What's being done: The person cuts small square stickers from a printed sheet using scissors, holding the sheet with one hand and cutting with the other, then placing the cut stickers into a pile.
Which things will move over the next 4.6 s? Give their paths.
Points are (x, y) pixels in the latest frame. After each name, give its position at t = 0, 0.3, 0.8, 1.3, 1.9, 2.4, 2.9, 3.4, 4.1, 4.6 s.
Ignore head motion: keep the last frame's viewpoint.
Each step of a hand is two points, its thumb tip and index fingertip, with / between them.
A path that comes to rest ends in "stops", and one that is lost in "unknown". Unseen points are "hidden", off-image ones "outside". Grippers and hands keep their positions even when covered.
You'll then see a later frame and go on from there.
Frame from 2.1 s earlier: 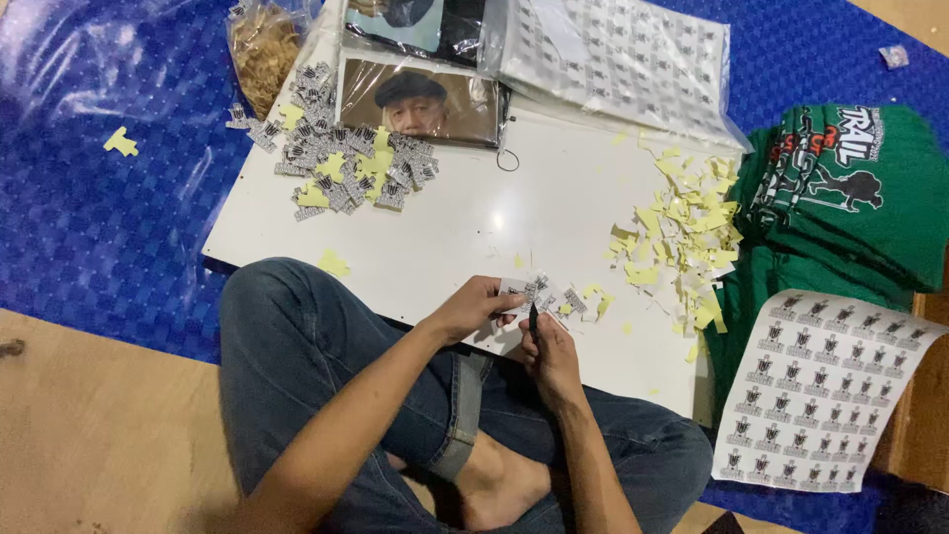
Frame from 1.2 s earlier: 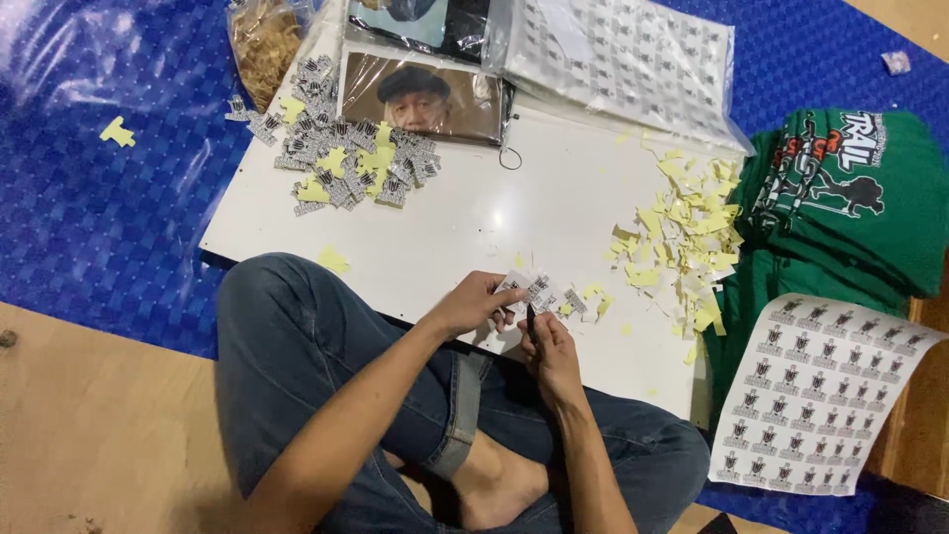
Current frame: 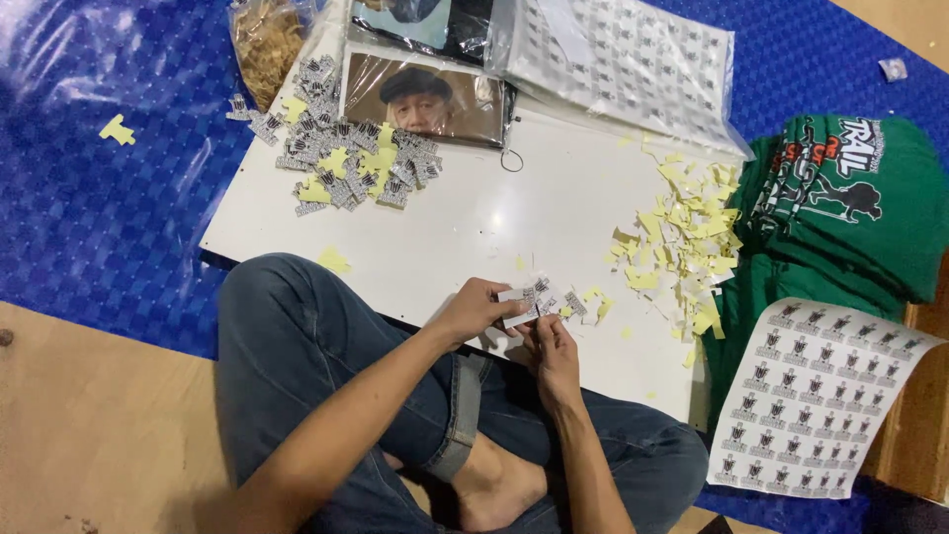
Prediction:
small black thread snips: (535, 325) (535, 324) (534, 322) (533, 322) (532, 320) (532, 321) (532, 320) (531, 320) (556, 315) (560, 321)
right hand: (538, 313)/(532, 328) (537, 314)/(531, 330) (538, 317)/(522, 327) (534, 315)/(520, 328) (535, 317)/(522, 329) (534, 320)/(522, 330) (534, 320)/(523, 329) (531, 321)/(524, 330) (560, 316)/(541, 321) (540, 317)/(539, 328)

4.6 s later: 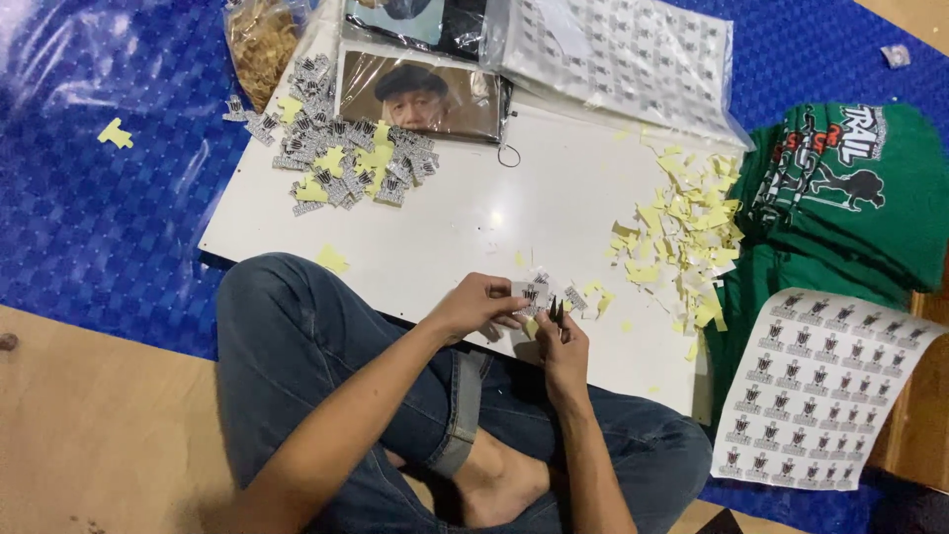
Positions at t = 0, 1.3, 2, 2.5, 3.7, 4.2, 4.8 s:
small black thread snips: (559, 316) (527, 316) (526, 317) (569, 321) (533, 316) stops
small printed square sticker: (528, 295) (525, 288) (522, 283) (522, 299) (517, 312) stops
right hand: (540, 313)/(538, 324) (530, 314)/(517, 328) (526, 316)/(515, 331) (538, 313)/(543, 319) (538, 311)/(528, 333) (540, 309)/(532, 329) (540, 311)/(536, 330)

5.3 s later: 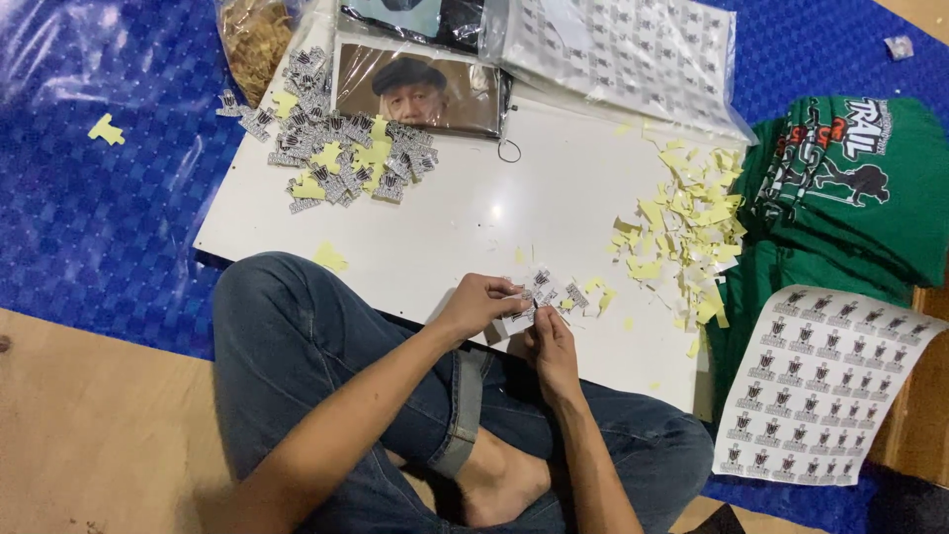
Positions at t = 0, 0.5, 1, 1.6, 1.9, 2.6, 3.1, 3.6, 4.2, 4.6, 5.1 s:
small black thread snips: (535, 314) (532, 313) (532, 314) (533, 312) (531, 313) (545, 317) (560, 312) (574, 313) (566, 312) (558, 310) (537, 314)
small printed square sticker: (517, 313) (513, 317) (513, 319) (514, 317) (513, 320) (513, 315) (526, 309) (539, 301) (537, 293) (523, 276) (518, 282)
left hand: (525, 305)/(524, 293) (524, 308)/(521, 296) (529, 318)/(524, 306) (528, 309)/(524, 299) (527, 314)/(523, 304) (530, 304)/(523, 297) (529, 305)/(526, 307) (481, 246)/(488, 270) (528, 298)/(531, 297) (528, 287)/(518, 288) (526, 293)/(520, 288)
right hand: (539, 307)/(531, 326) (535, 309)/(529, 330) (533, 311)/(527, 330) (533, 309)/(524, 330) (534, 311)/(524, 328) (518, 320)/(523, 330) (542, 309)/(541, 313) (553, 310)/(547, 319) (543, 307)/(534, 316) (567, 302)/(536, 305) (545, 308)/(530, 315)

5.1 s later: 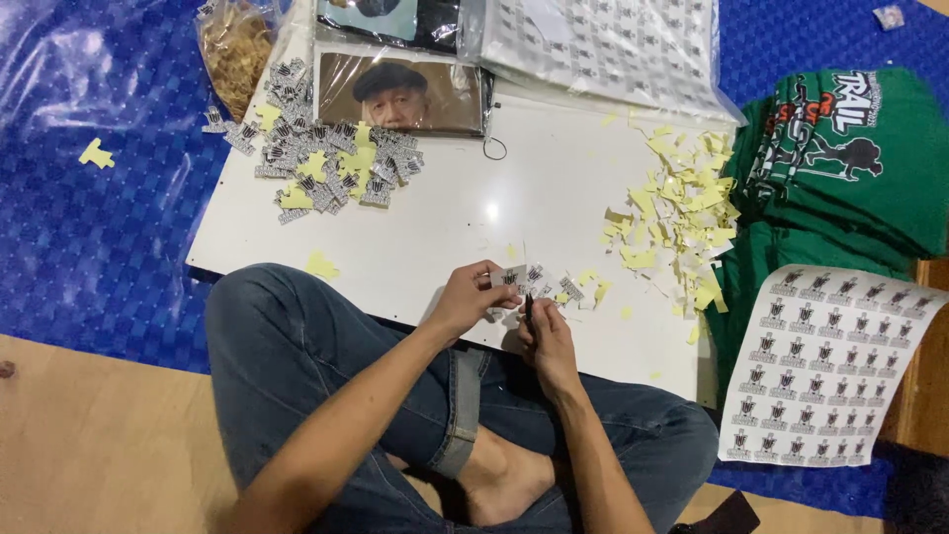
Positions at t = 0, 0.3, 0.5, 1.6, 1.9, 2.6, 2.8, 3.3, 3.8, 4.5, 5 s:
left hand: (517, 289)/(511, 285) (518, 294)/(511, 287) (516, 292)/(510, 285) (521, 297)/(515, 290) (518, 296)/(515, 289) (515, 293)/(513, 291) (518, 294)/(514, 292) (520, 287)/(515, 291) (521, 295)/(517, 296) (524, 301)/(521, 304) (524, 304)/(522, 304)

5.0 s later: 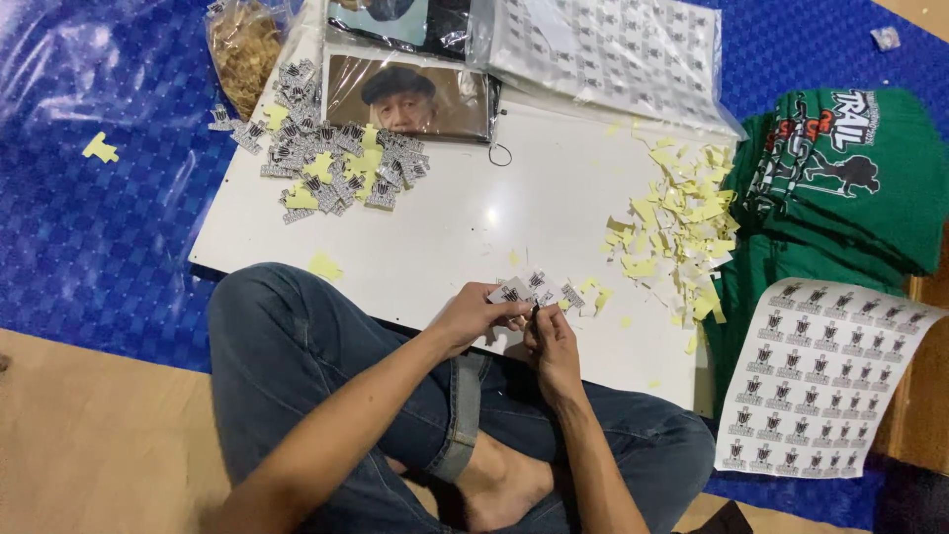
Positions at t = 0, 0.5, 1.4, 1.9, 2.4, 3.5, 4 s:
left hand: (529, 309)/(526, 309) (528, 298)/(525, 301) (522, 289)/(523, 299) (520, 292)/(520, 300) (519, 291)/(520, 298) (524, 297)/(521, 301) (527, 308)/(525, 307)

